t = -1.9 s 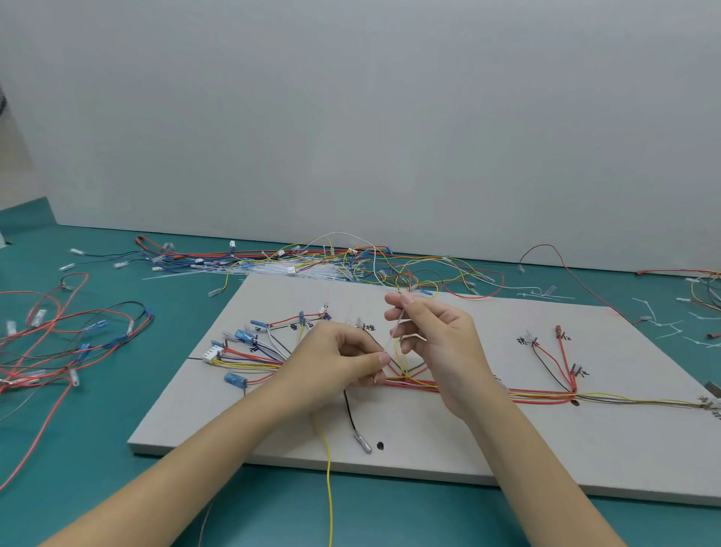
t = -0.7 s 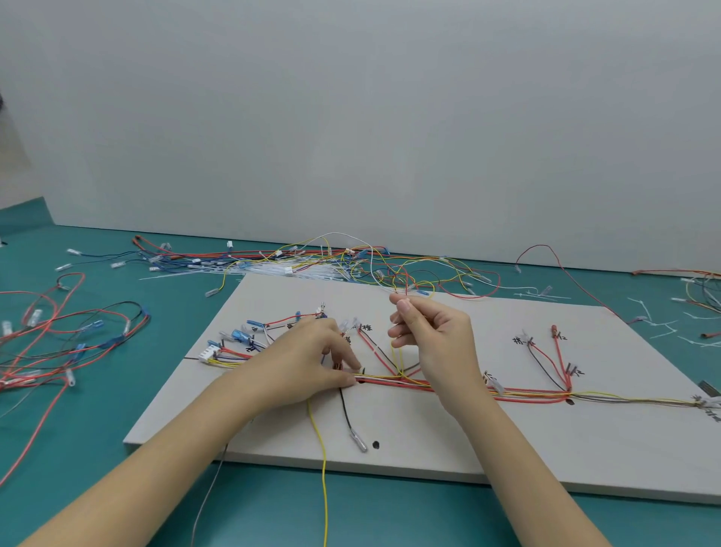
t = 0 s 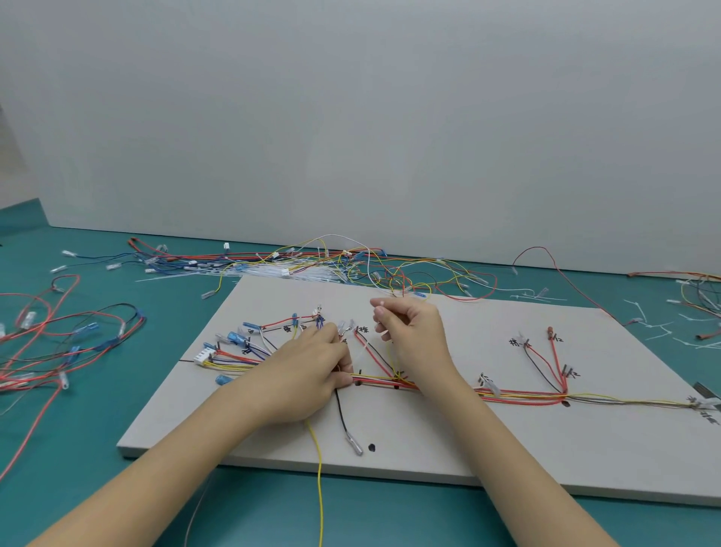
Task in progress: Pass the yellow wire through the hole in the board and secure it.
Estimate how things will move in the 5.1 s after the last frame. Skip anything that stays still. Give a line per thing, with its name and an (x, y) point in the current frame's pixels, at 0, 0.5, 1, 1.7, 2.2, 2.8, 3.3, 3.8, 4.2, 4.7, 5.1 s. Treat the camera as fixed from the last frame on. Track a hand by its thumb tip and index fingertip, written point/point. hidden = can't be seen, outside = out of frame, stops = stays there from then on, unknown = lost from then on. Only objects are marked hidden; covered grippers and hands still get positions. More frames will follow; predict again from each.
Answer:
white zip tie: (380, 305) (366, 324) (391, 302) (355, 342) (349, 341) (352, 342) (356, 342) (356, 341) (354, 343) hidden hidden
left hand: (357, 370)/(350, 369) (357, 371)/(350, 371) (357, 368)/(355, 369) (355, 371)/(358, 366) (372, 422)/(361, 382) (381, 423)/(358, 386) (388, 424)/(355, 385) (386, 404)/(352, 385) (357, 384)/(369, 385) (371, 382)/(371, 378) (363, 376)/(373, 382)
right hand: (380, 310)/(369, 302) (368, 324)/(365, 316) (389, 309)/(383, 298) (356, 345)/(344, 334) (357, 341)/(351, 338) stops

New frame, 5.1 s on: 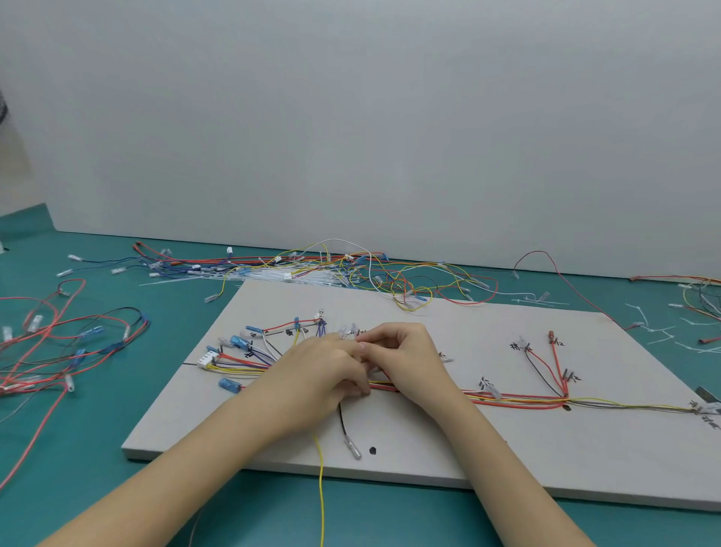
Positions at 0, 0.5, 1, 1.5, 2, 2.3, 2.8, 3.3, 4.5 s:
left hand: (364, 379)/(374, 385) (350, 374)/(349, 387) (361, 377)/(352, 379) (370, 370)/(358, 379) (361, 370)/(365, 380) (362, 361)/(361, 373) stops

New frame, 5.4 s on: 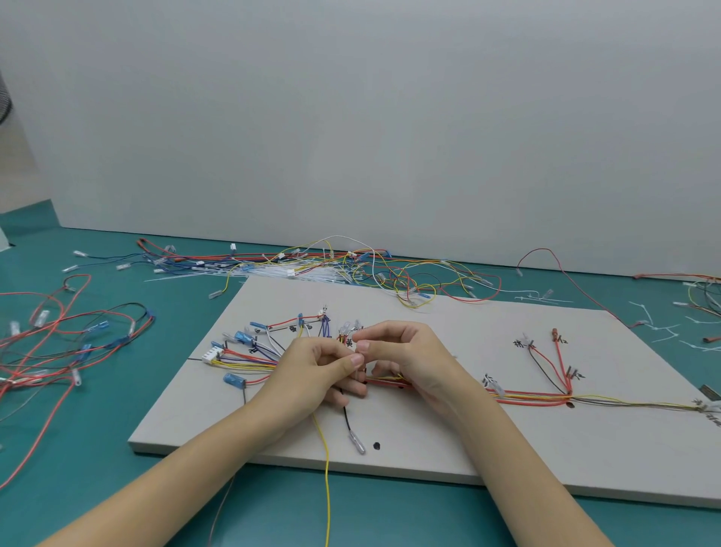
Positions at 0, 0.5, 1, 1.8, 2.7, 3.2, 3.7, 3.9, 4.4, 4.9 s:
left hand: (362, 355)/(366, 366) (361, 355)/(365, 365) (360, 367)/(363, 367) (360, 361)/(352, 356) (361, 353)/(360, 358) (362, 361)/(364, 361) (363, 359)/(363, 363) (363, 357)/(363, 362) (364, 359)/(364, 363) (362, 366)/(365, 368)

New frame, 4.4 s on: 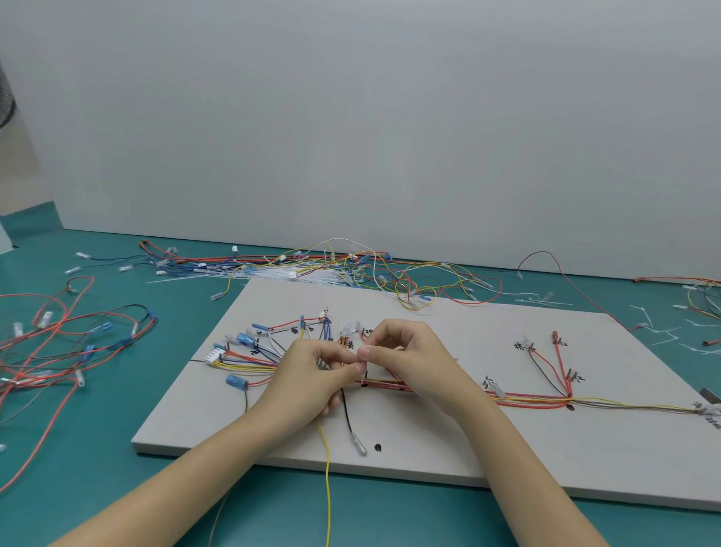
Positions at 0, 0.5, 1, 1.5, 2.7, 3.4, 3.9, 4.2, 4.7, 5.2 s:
white zip tie: (366, 368) (366, 363) (369, 361) (366, 356) (378, 357) stops
white zip tie: hidden hidden hidden hidden hidden hidden (289, 232) (366, 238) (423, 305) (436, 298)
left hand: (365, 361)/(366, 365) (363, 368)/(366, 370) (363, 372)/(365, 375) (361, 365)/(361, 370) (283, 273)/(282, 276) (300, 280)/(287, 281) (282, 258)/(286, 256) (356, 266)/(358, 259) (392, 334)/(399, 327) (388, 359)/(404, 352)
right hand: (357, 348)/(365, 352) (359, 347)/(363, 348) (363, 338)/(365, 342) (361, 344)/(363, 346) (395, 331)/(384, 334) (384, 340)/(378, 348) (384, 338)/(378, 345) (397, 305)/(390, 308) (435, 282)/(425, 287) (441, 295)/(434, 296)

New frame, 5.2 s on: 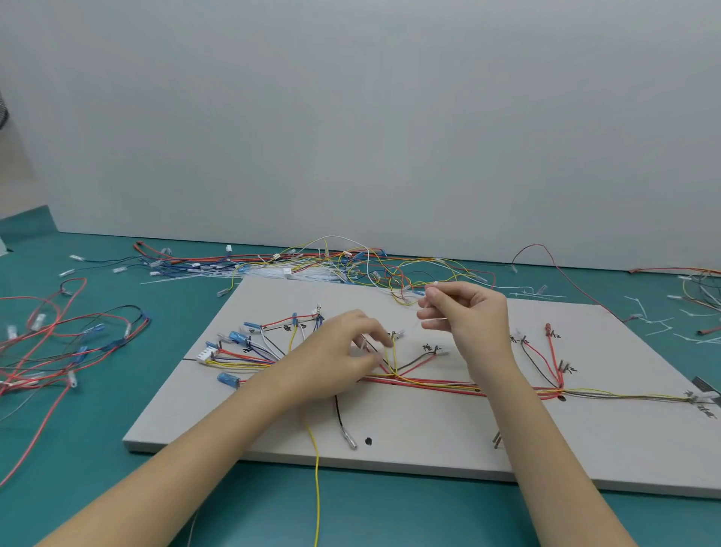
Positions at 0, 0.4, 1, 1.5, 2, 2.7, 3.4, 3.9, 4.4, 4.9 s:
white zip tie: (426, 292) (402, 303) (396, 334) (389, 341) (376, 344) (375, 336) (380, 343) (383, 336) (387, 349) (390, 342)
left hand: (379, 354)/(395, 347) (391, 368)/(392, 365) (393, 364)/(395, 359) (392, 366)/(393, 360) (387, 369)/(383, 356) (392, 371)/(388, 359) (391, 376)/(390, 365) (392, 374)/(391, 360) stops
right hand: (431, 289)/(424, 291) (404, 311)/(400, 304) (394, 348)/(390, 346) (393, 339)/(387, 332) (384, 359)/(374, 347) (383, 354)/(378, 345) (389, 357)/(384, 358) stops

